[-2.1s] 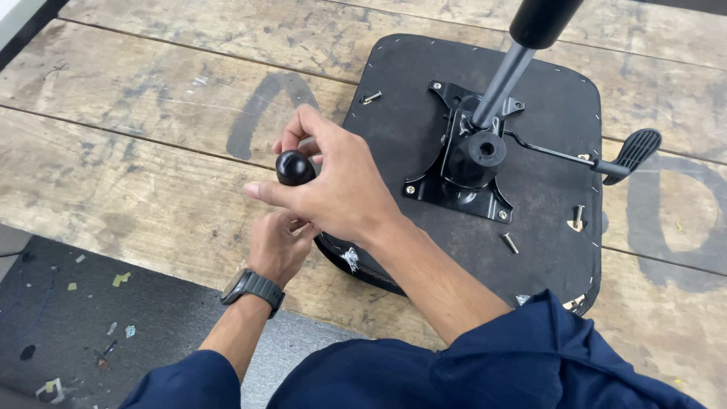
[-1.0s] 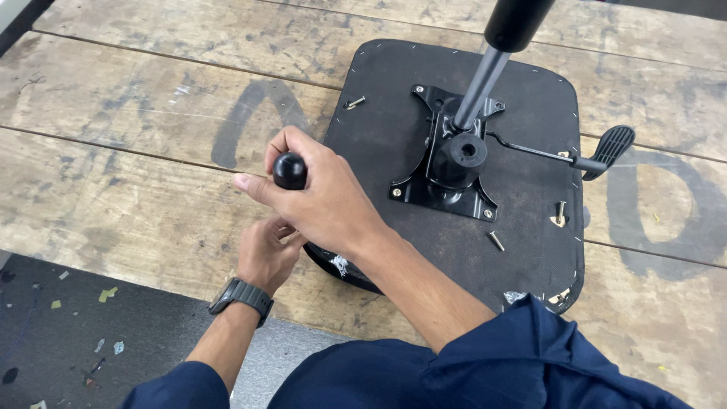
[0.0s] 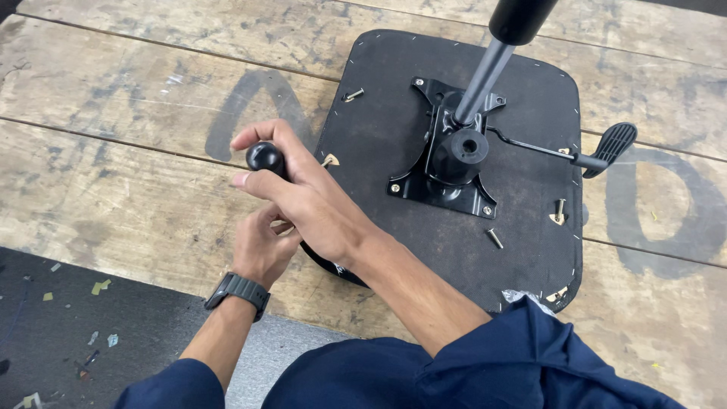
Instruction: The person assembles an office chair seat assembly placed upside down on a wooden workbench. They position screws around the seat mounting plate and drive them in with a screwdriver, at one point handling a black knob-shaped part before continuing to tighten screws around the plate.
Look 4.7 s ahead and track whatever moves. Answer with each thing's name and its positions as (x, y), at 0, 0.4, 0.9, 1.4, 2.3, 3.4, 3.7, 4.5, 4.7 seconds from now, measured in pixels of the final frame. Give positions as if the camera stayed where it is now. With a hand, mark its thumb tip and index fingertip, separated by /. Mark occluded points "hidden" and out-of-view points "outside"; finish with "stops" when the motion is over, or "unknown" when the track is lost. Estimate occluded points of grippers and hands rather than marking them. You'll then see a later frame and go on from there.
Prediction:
black-handled screwdriver: (267, 161) (265, 175) (273, 153) (295, 166) (297, 169) (293, 173) (256, 177) (259, 178) (256, 187)
left hand: (301, 228)/(299, 210) (299, 230)/(302, 205) (312, 229)/(303, 211) (317, 236)/(306, 208) (308, 230)/(300, 219) (310, 219)/(303, 204) (313, 213)/(307, 191) (313, 212)/(305, 192) (318, 210)/(293, 167)
right hand: (241, 176)/(239, 154) (216, 188)/(253, 166) (240, 165)/(254, 146) (260, 157)/(268, 129) (253, 182)/(288, 159) (237, 187)/(270, 171) (237, 206)/(232, 164) (236, 208)/(236, 164) (223, 218)/(251, 181)

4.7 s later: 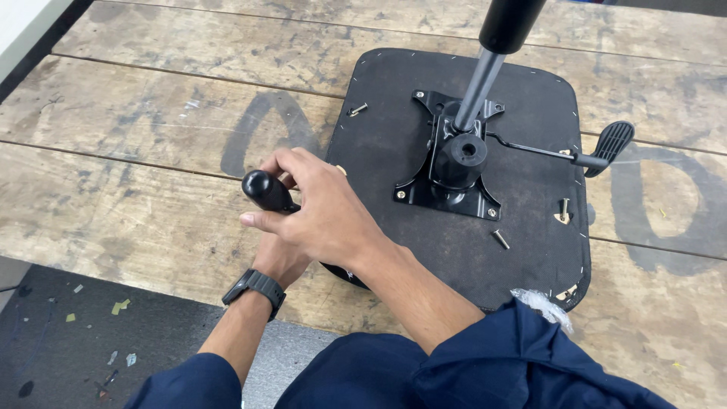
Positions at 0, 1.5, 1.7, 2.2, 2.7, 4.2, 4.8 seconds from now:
black-handled screwdriver: (271, 194) (487, 180) (523, 204) (527, 235) (523, 242) (509, 238) (619, 309)
long metal screw: (501, 239) (501, 239) (501, 239) (498, 236) (498, 238) hidden (567, 258)
left hand: (330, 218)/(305, 179) (406, 237)/(409, 224) (434, 257)/(425, 260) (438, 258)/(423, 269) stops
right hand: (243, 223)/(267, 189) (461, 195)/(472, 187) (494, 216)/(509, 206) (496, 241)/(516, 242) (498, 246)/(507, 253) (485, 243)/(493, 246) (581, 264)/(579, 259)

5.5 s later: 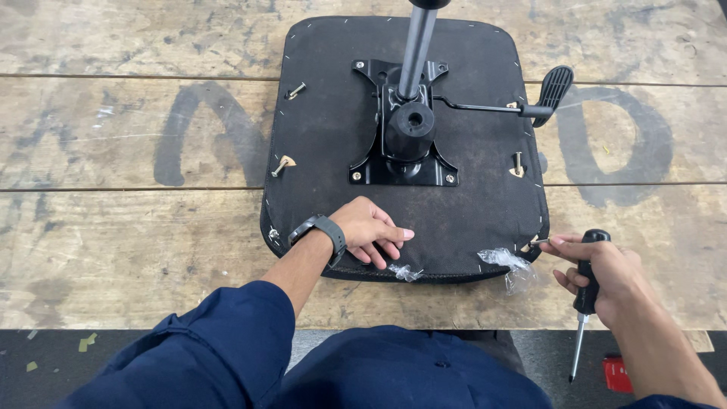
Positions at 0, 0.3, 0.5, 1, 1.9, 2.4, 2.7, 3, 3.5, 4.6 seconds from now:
black-handled screwdriver: (587, 291) (587, 293) (587, 290) (596, 280) (582, 244) (579, 239) (580, 243) (579, 244) (579, 247) (624, 208)
right hand: (560, 246)/(556, 244) (560, 246)/(555, 244) (558, 247)/(552, 245) (557, 246)/(555, 243) (545, 242)/(544, 240) (544, 246)/(547, 242) (546, 250)/(548, 246) (545, 250)/(548, 248) (545, 249)/(545, 249) (640, 189)/(647, 174)

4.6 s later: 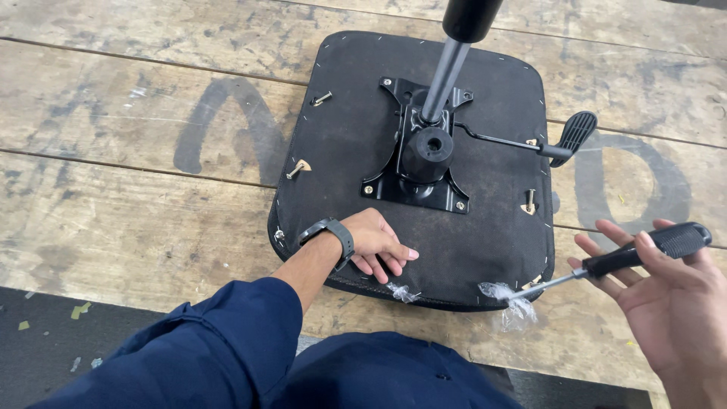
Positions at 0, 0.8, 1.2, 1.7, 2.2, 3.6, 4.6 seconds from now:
black-handled screwdriver: (627, 257) (629, 249) (650, 264) (698, 274) (681, 278) (683, 277) (673, 277)
right hand: (646, 240)/(656, 226) (630, 244)/(634, 237) (640, 250)/(656, 247) (680, 262)/outside (656, 274)/(708, 259) (653, 270)/(706, 255) (624, 264)/(684, 266)

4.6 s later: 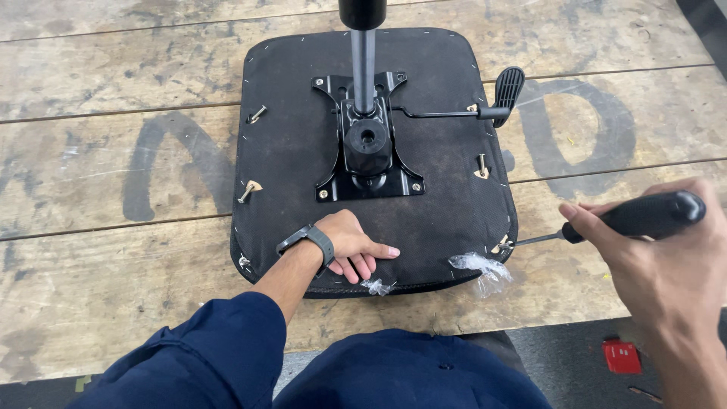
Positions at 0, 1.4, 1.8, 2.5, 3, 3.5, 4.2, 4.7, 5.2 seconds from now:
black-handled screwdriver: (622, 220) (623, 209) (630, 211) (665, 226) (654, 226) (592, 202) (422, 211) (418, 203) (415, 204)
left hand: (397, 254)/(369, 268) (493, 233)/(480, 234) (512, 253)/(512, 228) (506, 238)/(508, 230) (508, 242)/(509, 235) (531, 235)/(527, 214) (413, 244)/(386, 248) (415, 235)/(389, 242) (413, 237)/(389, 242)
right hand: (577, 218)/(630, 208) (581, 197)/(634, 181) (583, 193)/(647, 184) (620, 199)/(691, 197) (621, 197)/(679, 198) (563, 175)/(600, 178) (517, 263)/(522, 252) (512, 251)/(530, 216) (497, 273)/(506, 249)

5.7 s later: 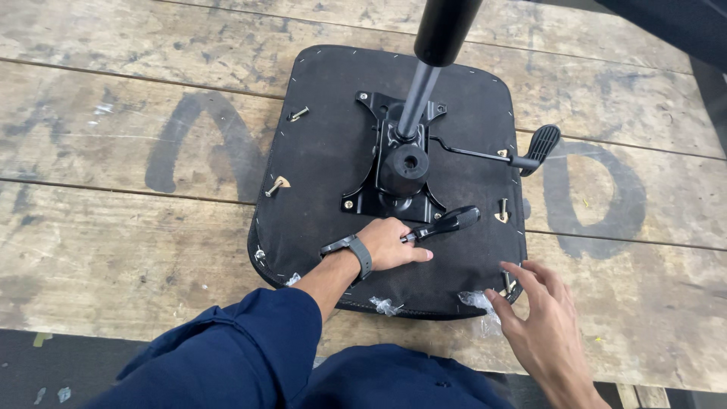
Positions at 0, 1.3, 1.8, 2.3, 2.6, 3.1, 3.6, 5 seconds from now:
right hand: (488, 294)/(507, 265) (521, 285)/(517, 263) (522, 290)/(518, 276) (529, 289)/(525, 283) (522, 288)/(526, 285) (522, 294)/(515, 278) (521, 295)/(519, 276) (519, 294)/(539, 293)

